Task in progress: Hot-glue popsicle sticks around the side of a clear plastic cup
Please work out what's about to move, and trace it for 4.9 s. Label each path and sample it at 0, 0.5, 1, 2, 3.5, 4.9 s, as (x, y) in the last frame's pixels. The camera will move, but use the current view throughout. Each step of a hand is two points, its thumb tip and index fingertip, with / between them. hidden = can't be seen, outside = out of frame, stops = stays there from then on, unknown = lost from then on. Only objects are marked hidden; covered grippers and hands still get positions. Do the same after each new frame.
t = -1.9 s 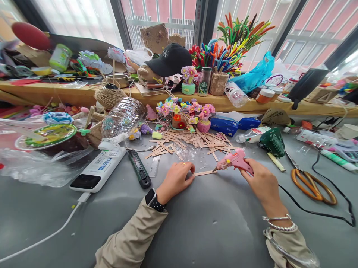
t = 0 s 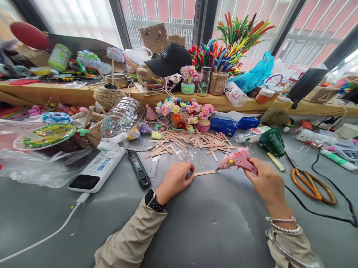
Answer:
right hand: (247, 167)/(247, 161) (247, 166)/(249, 161) (239, 166)/(246, 160) (240, 167)/(242, 160) (244, 167)/(244, 160) (246, 167)/(247, 161)

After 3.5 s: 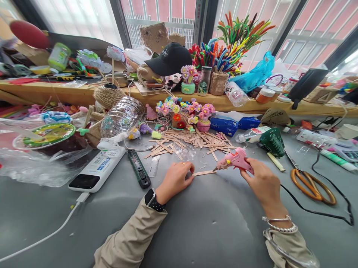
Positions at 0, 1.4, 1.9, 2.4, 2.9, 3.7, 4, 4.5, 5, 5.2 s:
pink hot glue gun: (237, 160) (240, 159) (245, 156) (248, 158) (247, 160) stops
right hand: (244, 167)/(244, 160) (246, 167)/(247, 161) (248, 165)/(253, 158) (243, 162)/(251, 162) (239, 163)/(251, 162) (214, 175)/(214, 168) (214, 176)/(214, 168) (214, 175)/(214, 170) (214, 173)/(216, 172) (214, 173)/(216, 172)

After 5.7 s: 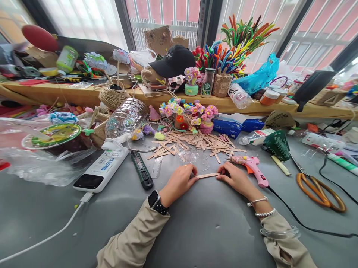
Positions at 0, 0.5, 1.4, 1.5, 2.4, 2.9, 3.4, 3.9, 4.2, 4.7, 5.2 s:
wooden popsicle stick: (208, 175) (208, 175) (208, 175) (209, 173) (214, 170) (214, 170) (215, 171) (209, 162) (210, 162) (211, 164) (211, 165)
left hand: (197, 178)/(195, 176) (196, 178)/(196, 177) (197, 177)/(196, 176) (198, 176)/(196, 175) (201, 173)/(195, 173) (203, 176)/(199, 170) (206, 180)/(203, 171) (203, 176)/(202, 169) (204, 176)/(203, 170) (205, 178)/(204, 172) (206, 180)/(205, 174)
right hand: (217, 176)/(219, 174) (217, 176)/(219, 174) (231, 163)/(226, 160) (233, 164)/(227, 158) (213, 172)/(210, 169) (214, 171)/(210, 170) (211, 173)/(209, 173) (210, 178)/(225, 151) (206, 180)/(222, 151) (207, 179)/(221, 153) (206, 182)/(222, 154)

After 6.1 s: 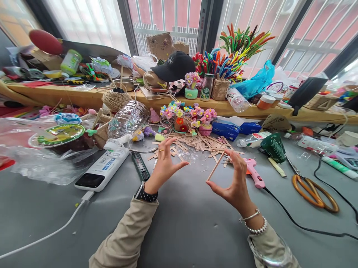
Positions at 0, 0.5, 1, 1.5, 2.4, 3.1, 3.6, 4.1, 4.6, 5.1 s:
wooden popsicle stick: (216, 166) (223, 158) (218, 147) (226, 139) (211, 154) stops
clear plastic cup: (187, 154) (196, 165) (203, 169) (204, 164) (196, 156) stops
left hand: (189, 162)/(177, 140) (192, 156)/(189, 155) (198, 160)/(197, 158) (199, 162)/(197, 153) (194, 158)/(185, 150) (194, 160)/(185, 150) (195, 160)/(186, 150) (196, 160)/(185, 150) stops
right hand: (209, 180)/(230, 153) (218, 173)/(239, 143) (214, 157)/(233, 137) (225, 145)/(238, 134) (207, 168)/(216, 140) stops

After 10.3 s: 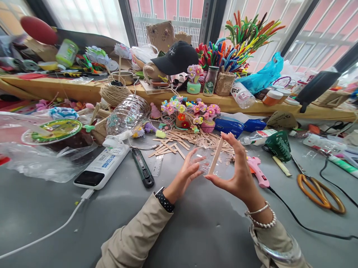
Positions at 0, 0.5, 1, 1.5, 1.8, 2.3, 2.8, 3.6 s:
wooden popsicle stick: (216, 156) (214, 156) (210, 156) (209, 153) (210, 153) (218, 158) (219, 157) (213, 152)
clear plastic cup: (209, 159) (206, 160) (206, 160) (209, 159) (207, 157) (209, 156) (209, 157) (204, 152)
left hand: (198, 162)/(198, 148) (199, 163)/(197, 151) (204, 167)/(191, 150) (199, 161)/(194, 148) (201, 162)/(191, 146) (207, 170)/(191, 145) (203, 164)/(191, 146) (199, 159)/(189, 147)
right hand: (207, 176)/(229, 136) (206, 173)/(227, 137) (201, 178)/(221, 141) (223, 154)/(220, 157) (221, 156)/(220, 156) (218, 158)/(217, 156) (215, 158)/(217, 151) (204, 168)/(225, 136)

